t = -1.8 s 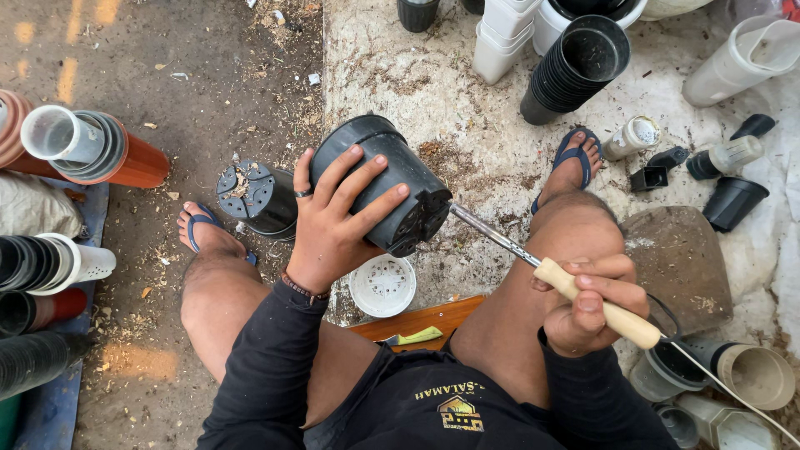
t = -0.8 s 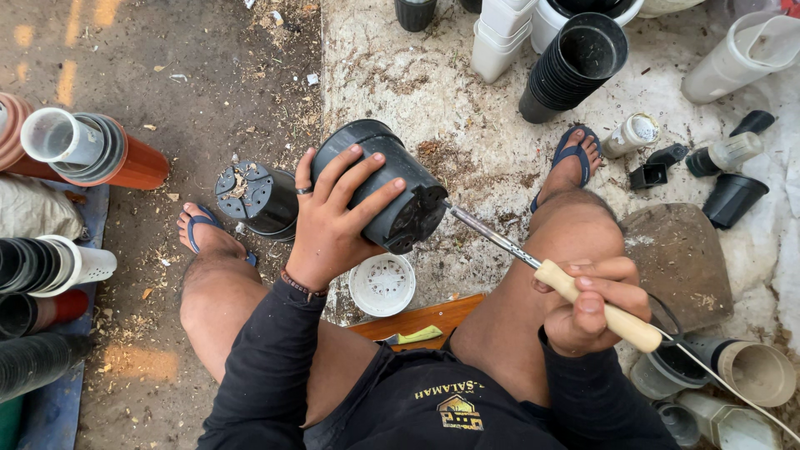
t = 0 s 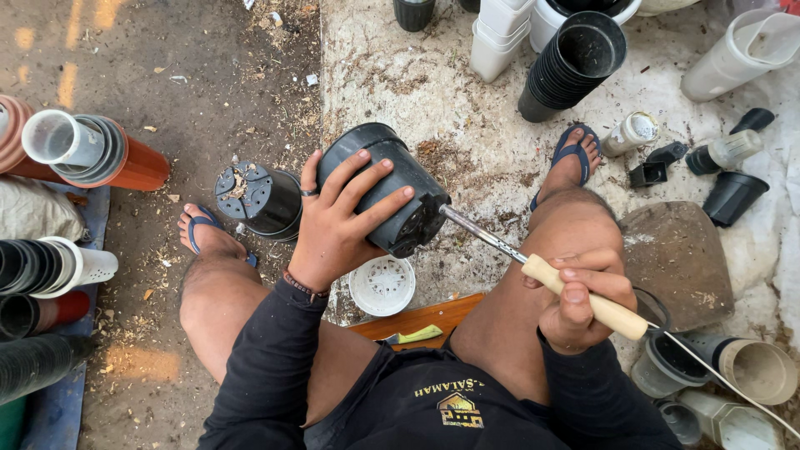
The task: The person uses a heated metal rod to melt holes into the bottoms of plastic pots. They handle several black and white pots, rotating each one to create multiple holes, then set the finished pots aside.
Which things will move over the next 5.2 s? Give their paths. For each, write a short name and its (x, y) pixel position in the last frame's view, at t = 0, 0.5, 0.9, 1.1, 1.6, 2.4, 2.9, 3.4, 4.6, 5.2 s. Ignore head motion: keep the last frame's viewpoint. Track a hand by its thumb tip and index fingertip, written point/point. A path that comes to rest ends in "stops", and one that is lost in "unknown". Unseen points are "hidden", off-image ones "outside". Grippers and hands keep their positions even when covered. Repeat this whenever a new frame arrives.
black plastic pot: (384, 189) (385, 186) (387, 187) (387, 187) (392, 188) (394, 189) (399, 191) (414, 205) (494, 116) (618, 14)
soldering iron with wooden handle: (541, 270) (536, 280) (510, 283) (508, 283) (510, 280) (524, 283) (519, 279) (574, 237) outside (781, 276)
left hand: (401, 235)/(410, 192) (406, 234)/(402, 179) (409, 239)/(411, 184) (408, 237)/(410, 183) (411, 238)/(417, 184) (412, 240)/(418, 186) (415, 243)/(424, 186) (419, 252)/(406, 169) (464, 95)/(474, 83) (610, 58)/(628, 44)
right hand: (577, 286)/(575, 269) (580, 299)/(580, 280) (546, 299)/(544, 281) (540, 298)/(539, 283) (542, 295)/(540, 280) (565, 302)/(559, 282) (553, 293)/(551, 278) (637, 262)/(617, 249) outside (780, 317)/(761, 304)

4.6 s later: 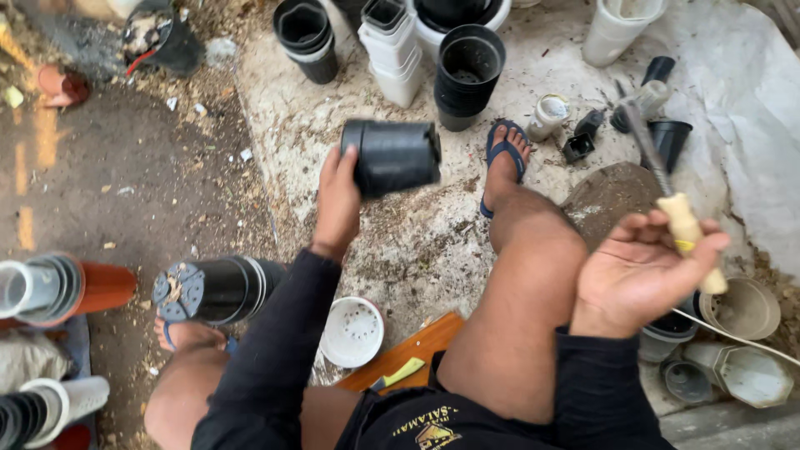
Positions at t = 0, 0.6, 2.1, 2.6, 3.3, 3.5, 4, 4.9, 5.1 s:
black plastic pot: (390, 156) (470, 38) (459, 54) stops
soldering iron with wooden handle: (672, 200) (702, 222) hidden hidden (528, 262) (528, 262) hidden hidden hidden
black plastic pot with yellow label: (202, 291) (202, 291) (202, 291) (196, 292) (258, 158) (302, 169) (269, 201) (355, 158) (348, 160)
left hand: (350, 150)/(360, 134) (487, 69)/(498, 53) (250, 322)/(176, 312) (249, 314)/(169, 308) (193, 313)/(129, 321) (155, 299)/(104, 301) (226, 243)/(228, 232) outside/(347, 424) outside/(334, 414)
right hand: (729, 249)/(710, 225) (728, 256)/(709, 247) unknown

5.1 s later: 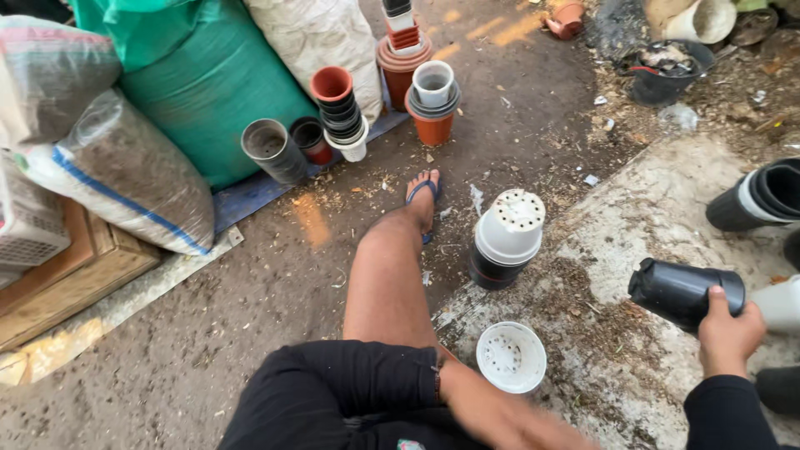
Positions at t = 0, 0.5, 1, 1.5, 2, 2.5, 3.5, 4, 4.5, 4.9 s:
black plastic pot with yellow label: (685, 294) (722, 317) (707, 319) (701, 301) (685, 308) (704, 311) (644, 289) (658, 293) (658, 291) (696, 284)
left hand: outside outside/(537, 449) outside outside outside outside (634, 275)/(656, 280) (607, 280)/(644, 299) (585, 271)/(620, 277) (568, 287)/(614, 282)
right hand: (715, 290)/(720, 302) (737, 283)/(736, 294) (735, 299)/(758, 316) (719, 282)/(722, 288) (728, 305)/(736, 306) (760, 304)/(764, 311) (695, 275)/(685, 273) (715, 283)/(694, 286) (702, 276)/(685, 271) (725, 265)/(704, 254)

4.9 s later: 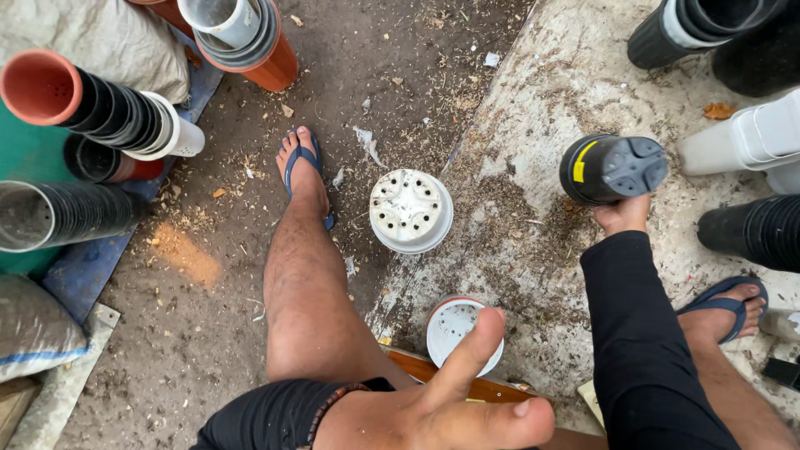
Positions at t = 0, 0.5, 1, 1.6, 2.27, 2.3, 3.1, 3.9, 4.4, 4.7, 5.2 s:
black plastic pot with yellow label: (611, 169) (592, 176) (571, 167) (619, 315) (573, 299) (570, 300) (563, 310) (564, 347) (566, 348) (565, 348) (572, 353)
left hand: outside (391, 399)/(492, 369) (440, 260)/(480, 237) (571, 278)/(596, 277) (554, 281)/(568, 265) (552, 282)/(566, 267) (530, 301)/(556, 278) (508, 346)/(510, 305) (511, 361)/(506, 305) (515, 363)/(506, 316) (524, 374)/(510, 326)
right hand: (638, 158)/(615, 148) (612, 164)/(591, 160) (623, 154)/(598, 151) outside outside outside outside outside outside outside outside

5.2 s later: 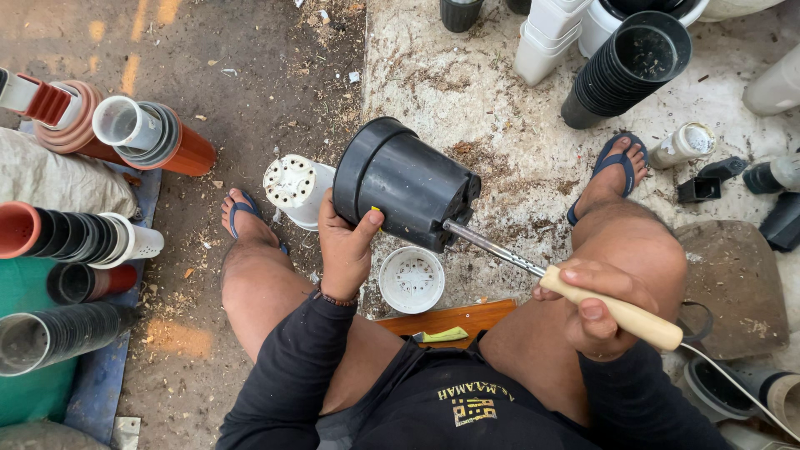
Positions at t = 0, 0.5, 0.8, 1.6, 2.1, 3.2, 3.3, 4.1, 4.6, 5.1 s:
soldering iron with wooden handle: (558, 279) (557, 281) (554, 286) (573, 283) (570, 282) (572, 279) (570, 279) (574, 285) (582, 278) (578, 278)
black plastic pot with yellow label: (405, 184) (405, 188) (407, 192) (408, 194) (409, 196) stops
right hand: (591, 302)/(576, 275) (589, 299)/(570, 277) (593, 305)/(572, 278) (612, 301)/(590, 273) (609, 296)/(583, 271) (609, 302)/(588, 271) (609, 300)/(586, 271) (618, 308)/(596, 276) (622, 301)/(599, 271) (612, 295)/(593, 269)

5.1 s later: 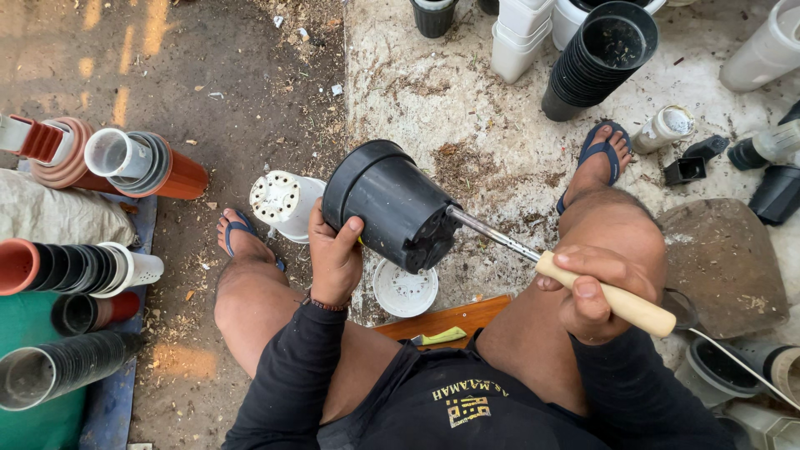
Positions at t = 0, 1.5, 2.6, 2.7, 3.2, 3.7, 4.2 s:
black plastic pot with yellow label: (390, 206) (386, 202) (379, 199) stops
left hand: (355, 218)/(344, 195) (346, 212)/(337, 191) (334, 210)/(328, 191) stops
right hand: (587, 280)/(567, 256) (576, 272)/(557, 253) (578, 274)/(558, 254) (579, 272)/(558, 253) (588, 276)/(566, 257) (564, 278)/(545, 259) (568, 274)/(549, 255)

